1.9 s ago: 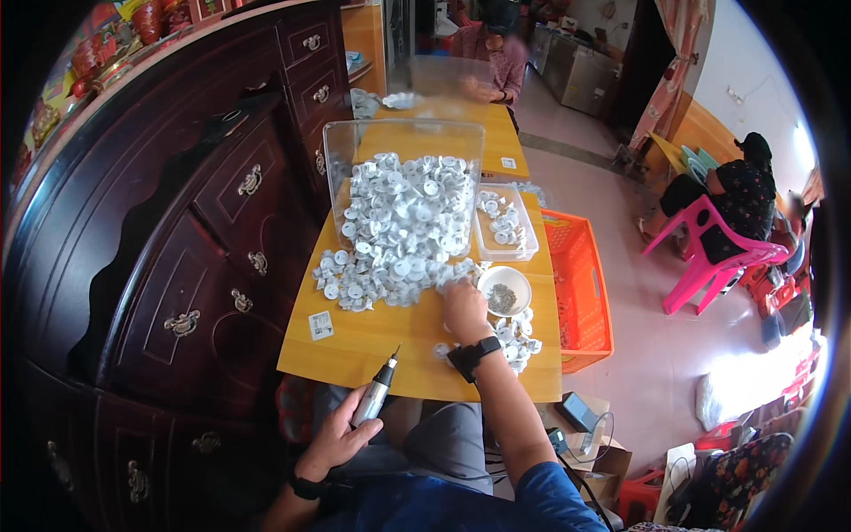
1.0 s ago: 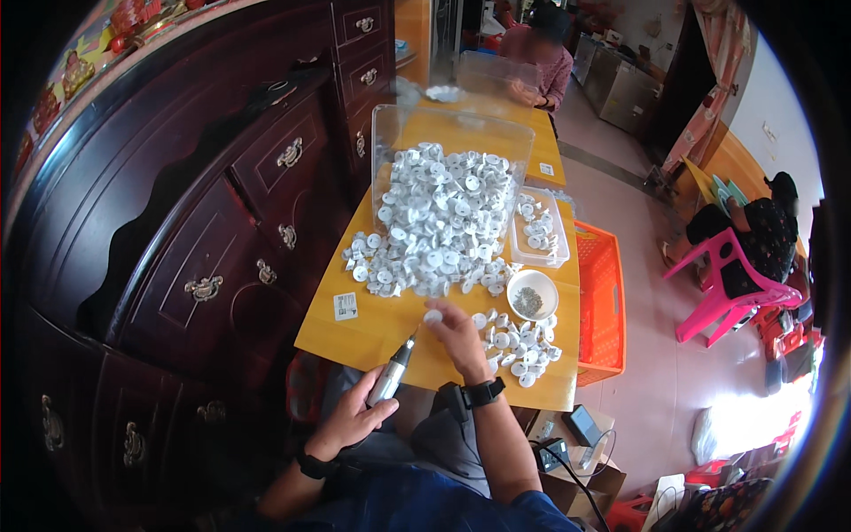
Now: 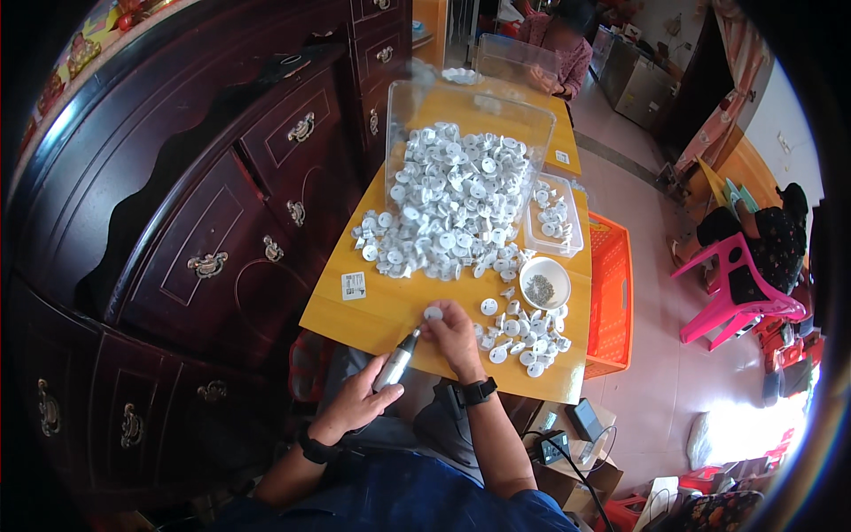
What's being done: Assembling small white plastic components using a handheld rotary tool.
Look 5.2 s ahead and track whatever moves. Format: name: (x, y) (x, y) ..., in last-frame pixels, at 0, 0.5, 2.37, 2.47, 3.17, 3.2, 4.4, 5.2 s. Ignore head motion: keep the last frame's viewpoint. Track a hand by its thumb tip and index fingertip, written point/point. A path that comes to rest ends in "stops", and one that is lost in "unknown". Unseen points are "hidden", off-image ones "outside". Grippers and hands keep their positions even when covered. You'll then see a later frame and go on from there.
left hand: (403, 388)/(395, 357) (403, 386)/(395, 357) (392, 390)/(398, 367) (391, 392)/(397, 368) (383, 393)/(389, 364) (382, 393)/(388, 364) (389, 393)/(395, 364) (402, 403)/(407, 369)
right hand: (430, 315)/(428, 308) (428, 316)/(427, 309) (438, 322)/(435, 318) (445, 324)/(443, 321) (534, 277)/(538, 275) (532, 280)/(537, 277) (529, 273)/(532, 275) (483, 314)/(478, 312)

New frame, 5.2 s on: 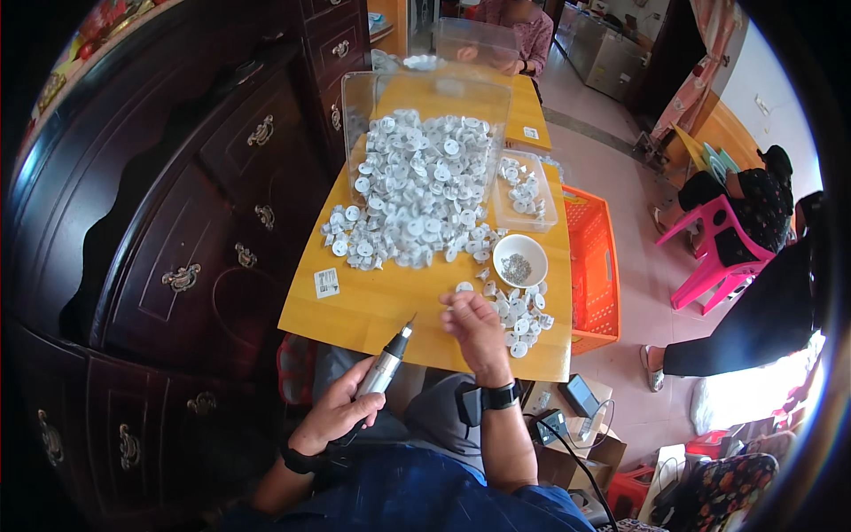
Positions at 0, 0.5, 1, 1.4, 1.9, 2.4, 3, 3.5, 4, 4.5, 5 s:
silver and black handheld rotary tool: (382, 372) (377, 375) (375, 374) (377, 373) (368, 363) (365, 359) (368, 361) (364, 361) (366, 363) (363, 371) (370, 378)
small round white plastic part: hidden hidden hidden hidden hidden hidden (423, 294) (414, 310) hidden hidden hidden
left hand: (383, 397)/(387, 362) (381, 401)/(383, 365) (378, 395)/(383, 366) (381, 394)/(383, 362) (377, 388)/(366, 350) (374, 385)/(366, 348) (376, 385)/(371, 348) (370, 386)/(367, 348) (371, 389)/(369, 351) (369, 396)/(367, 357) (373, 401)/(379, 368)
right hand: (458, 299)/(452, 297) (421, 311)/(418, 305) (416, 311)/(413, 304) (419, 311)/(418, 304) (436, 274)/(438, 264) (448, 260)/(453, 254) (420, 295)/(418, 284) (413, 302)/(413, 292) (406, 298)/(401, 292) (403, 301)/(401, 299) (405, 315)/(403, 311)

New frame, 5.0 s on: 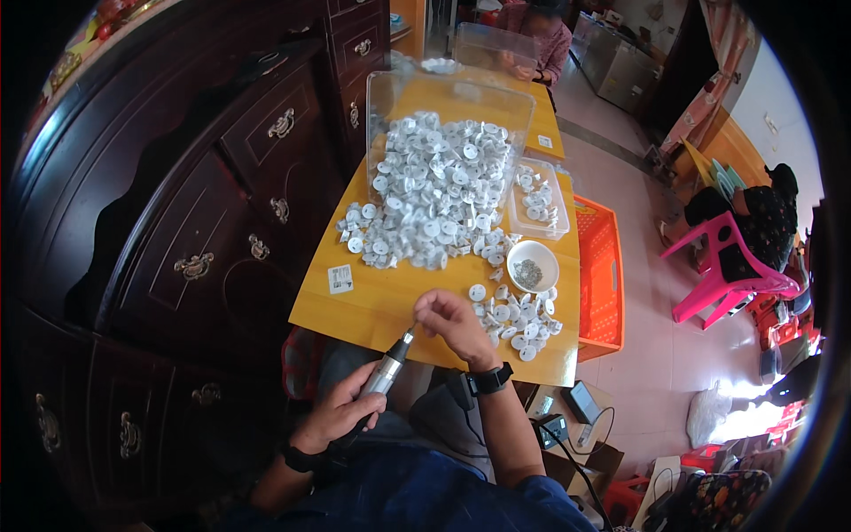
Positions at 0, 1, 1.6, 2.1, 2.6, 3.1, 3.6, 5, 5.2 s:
right hand: (419, 314)/(416, 310) (455, 303)/(460, 290) (425, 314)/(427, 307) (423, 319)/(425, 311) (422, 321)/(425, 312) (421, 323)/(423, 314) (420, 324)/(421, 315) (520, 268)/(523, 267) (520, 264)/(522, 264)

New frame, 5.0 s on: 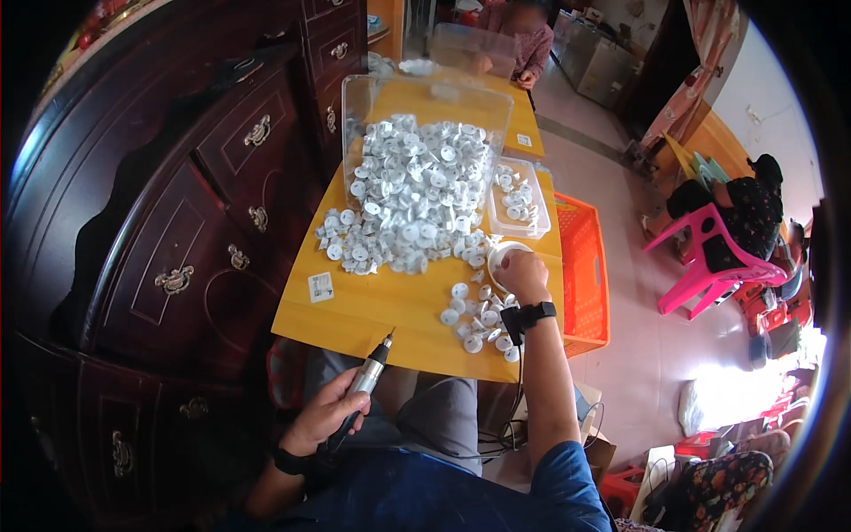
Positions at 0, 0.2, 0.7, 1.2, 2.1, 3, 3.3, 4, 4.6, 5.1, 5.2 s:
small round white plastic part: hidden hidden hidden hidden hidden hidden hidden hidden (418, 284) (403, 302) (403, 303)
right hand: (502, 268)/(505, 267) (502, 264)/(504, 264) (510, 253)/(515, 258) (425, 307)/(430, 308) (408, 318)/(410, 319) (401, 324)/(403, 325) (417, 291)/(414, 285) (434, 270)/(428, 265) (407, 291)/(422, 281) (395, 304)/(391, 300) (397, 306)/(392, 303)

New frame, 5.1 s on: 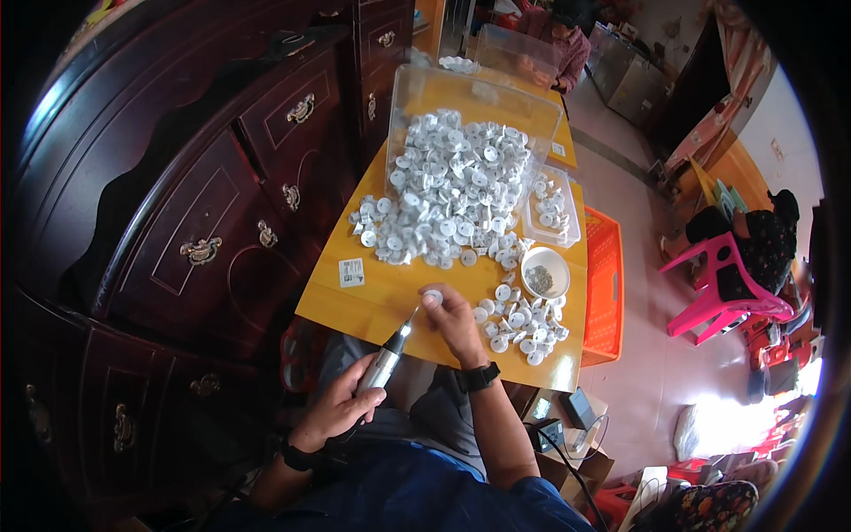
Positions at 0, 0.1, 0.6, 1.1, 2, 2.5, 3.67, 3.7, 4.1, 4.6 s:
silver and black handheld rotary tool: (379, 370) (379, 369) (385, 365) (388, 365) (388, 364) (384, 364) (382, 367) (382, 367) (363, 383) (352, 419)
small round white plastic part: (432, 297) (433, 298) (435, 306) (427, 310) (426, 310) (424, 314) (454, 307) stops
left hand: (384, 393)/(386, 360) (384, 392)/(386, 358) (391, 387)/(391, 357) (398, 386)/(392, 355) (398, 384)/(392, 354) (393, 381)/(391, 358) (385, 387)/(389, 361) (384, 388)/(388, 361) (368, 405)/(371, 375) (358, 444)/(359, 410)
right hand: (425, 297)/(421, 293) (427, 299)/(422, 296) (430, 304)/(433, 292) (424, 311)/(426, 303) (422, 314)/(424, 306) (420, 317)/(420, 310) (451, 304)/(449, 297) (452, 305)/(449, 298) (519, 267)/(522, 267) (543, 265)/(544, 263)

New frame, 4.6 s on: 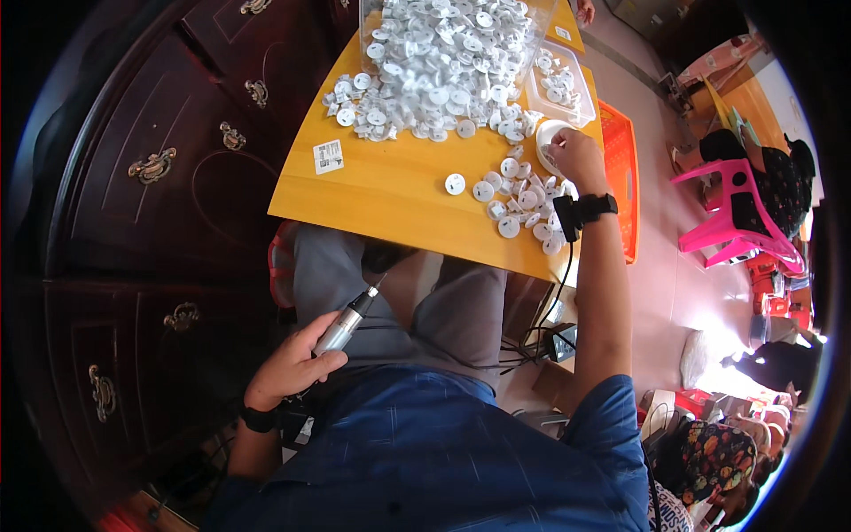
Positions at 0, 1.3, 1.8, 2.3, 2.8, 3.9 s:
silver and black handheld rotary tool: (340, 330) (365, 334) (369, 326) (367, 324) (368, 326) (371, 300)
left hand: (348, 360)/(349, 319) (367, 367)/(374, 315) (371, 361)/(376, 307) (367, 356)/(375, 306) (369, 357)/(381, 314) (381, 329)/(371, 275)
right hand: (552, 146)/(554, 145) (475, 228)/(475, 225) (437, 252)/(434, 247) (432, 252)/(431, 246) (427, 260)/(424, 247) (447, 191)/(449, 180)

